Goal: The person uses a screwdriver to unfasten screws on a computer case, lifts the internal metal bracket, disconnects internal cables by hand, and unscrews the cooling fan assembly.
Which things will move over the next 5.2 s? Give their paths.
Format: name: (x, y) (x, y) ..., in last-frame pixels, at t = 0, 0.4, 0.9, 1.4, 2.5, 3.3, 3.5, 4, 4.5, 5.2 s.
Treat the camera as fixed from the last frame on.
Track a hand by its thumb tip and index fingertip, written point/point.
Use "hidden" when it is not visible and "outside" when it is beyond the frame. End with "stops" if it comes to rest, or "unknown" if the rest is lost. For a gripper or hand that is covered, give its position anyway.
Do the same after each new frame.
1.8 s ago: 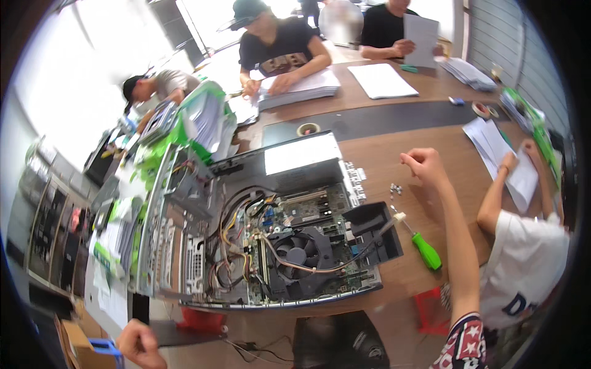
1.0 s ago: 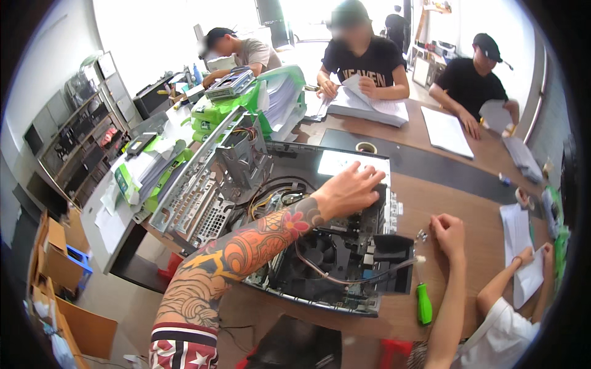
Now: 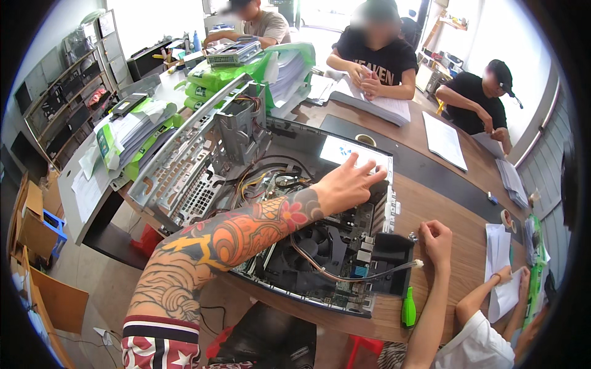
left hand: (357, 193)/(353, 192) (353, 195)/(350, 193) (360, 195)/(358, 191) (369, 203)/(368, 197) (365, 203)/(361, 200) (376, 196)/(378, 197) (374, 198)/(372, 197) (370, 196)/(374, 196) (371, 200)/(371, 198) (372, 199)/(368, 197)

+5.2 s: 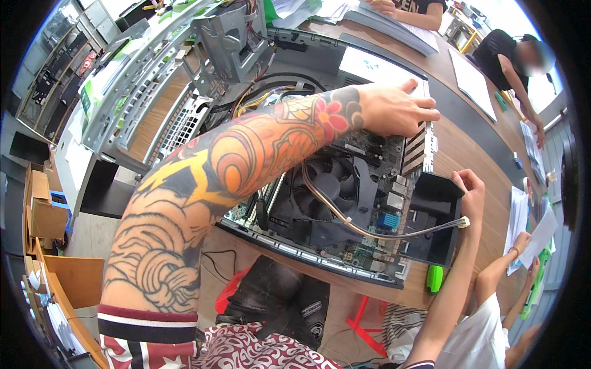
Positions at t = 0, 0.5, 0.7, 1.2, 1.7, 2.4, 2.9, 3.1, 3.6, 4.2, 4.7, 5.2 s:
left hand: (401, 131)/(396, 129) (399, 131)/(396, 127) (398, 132)/(395, 129) (402, 130)/(401, 128) (403, 128)/(410, 130) (412, 111)/(421, 105) (338, 138)/(363, 134) (331, 165)/(353, 156) (305, 103)/(307, 97) (292, 114)/(311, 115) (334, 143)/(350, 144) (378, 147)/(380, 148)

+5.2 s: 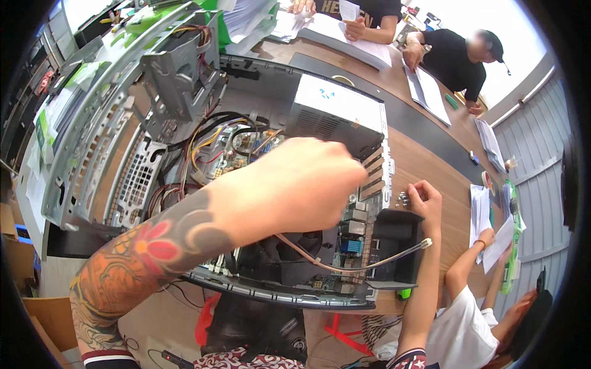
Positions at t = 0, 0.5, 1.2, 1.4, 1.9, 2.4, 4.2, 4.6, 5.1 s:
green-handled screwdriver: (404, 292) (404, 292) (404, 292) (404, 292) (404, 292) (404, 292) (407, 282) (548, 190) (487, 114)
left hand: (337, 182)/(339, 181) (323, 193)/(318, 191) (304, 214)/(320, 205) (296, 221)/(320, 211) (308, 226)/(330, 212) (309, 223)/(322, 196) (320, 218)/(321, 184) (324, 163)/(315, 151) (282, 97)/(293, 98)
right hand: (409, 185)/(409, 193) (409, 188)/(410, 196) (411, 182)/(413, 190) (410, 180)/(411, 188) (407, 186)/(408, 190) (406, 185)/(408, 191) (398, 284)/(411, 271) (540, 197)/(543, 177) (489, 99)/(479, 88)

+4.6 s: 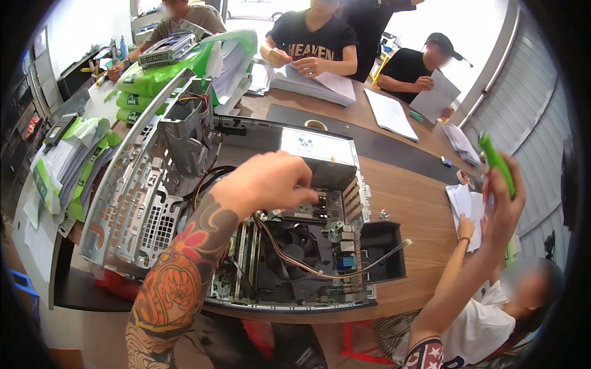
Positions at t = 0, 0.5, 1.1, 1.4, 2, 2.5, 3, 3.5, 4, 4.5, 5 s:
green-handled screwdriver: (495, 162) (420, 132) (357, 148) (344, 152) (342, 155) (346, 161) (344, 159) (345, 156) (366, 154) (368, 157) (384, 180)
left hand: (308, 198)/(299, 190) (265, 151)/(274, 150) (276, 177)/(279, 178) (276, 188)/(279, 187) (276, 190)/(278, 188) (279, 188)/(281, 187) (277, 187)/(281, 185) (277, 187)/(285, 184) (276, 188)/(282, 185) (279, 187)/(286, 185) (284, 197)/(288, 193)
right hand: (495, 170)/(495, 154) (426, 116)/(419, 108) (344, 150)/(348, 139) (333, 156)/(343, 151) (335, 160)/(341, 153) (348, 170)/(336, 156) (345, 166)/(334, 152) (341, 162)/(334, 150) (363, 164)/(355, 150) (363, 165)/(360, 156) (378, 187)/(373, 178)

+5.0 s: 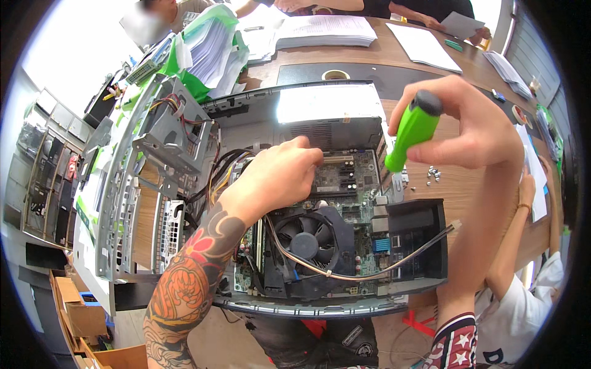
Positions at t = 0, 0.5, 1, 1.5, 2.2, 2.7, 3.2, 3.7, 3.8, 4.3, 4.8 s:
green-handled screwdriver: (408, 141) (409, 141) (410, 143) (411, 149) (409, 146) (407, 146) (398, 147) (398, 146) (400, 147) (393, 145) (393, 144)
left hand: (308, 168)/(314, 162) (321, 193)/(320, 184) (323, 194)/(319, 186) (324, 195)/(319, 186) (322, 193)/(318, 183) (320, 188)/(313, 183) (312, 218)/(309, 208) (314, 223)/(306, 207) (320, 226)/(307, 207) (316, 227)/(306, 207) (310, 225)/(307, 205)
right hand: (412, 147)/(405, 133) (413, 156)/(411, 141) (417, 158)/(406, 139) (427, 173)/(408, 145) (422, 164)/(407, 140) (418, 162)/(409, 142) (408, 161)/(404, 144) (405, 158)/(408, 147) (406, 158)/(410, 147) (399, 156)/(403, 144) (399, 160)/(404, 146)

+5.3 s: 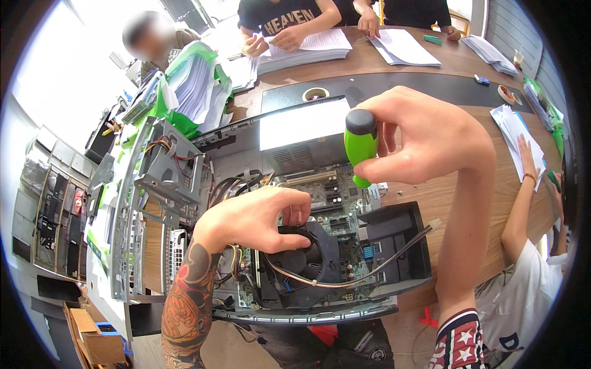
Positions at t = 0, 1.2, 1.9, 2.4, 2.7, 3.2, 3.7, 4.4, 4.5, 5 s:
left hand: (304, 244)/(294, 223) (306, 241)/(296, 223) (309, 247)/(301, 223) (296, 241)/(302, 221) (305, 245)/(305, 220) (313, 252)/(306, 220) (296, 239)/(306, 218) (315, 258)/(308, 217) (318, 257)/(311, 220) (303, 241)/(310, 219)

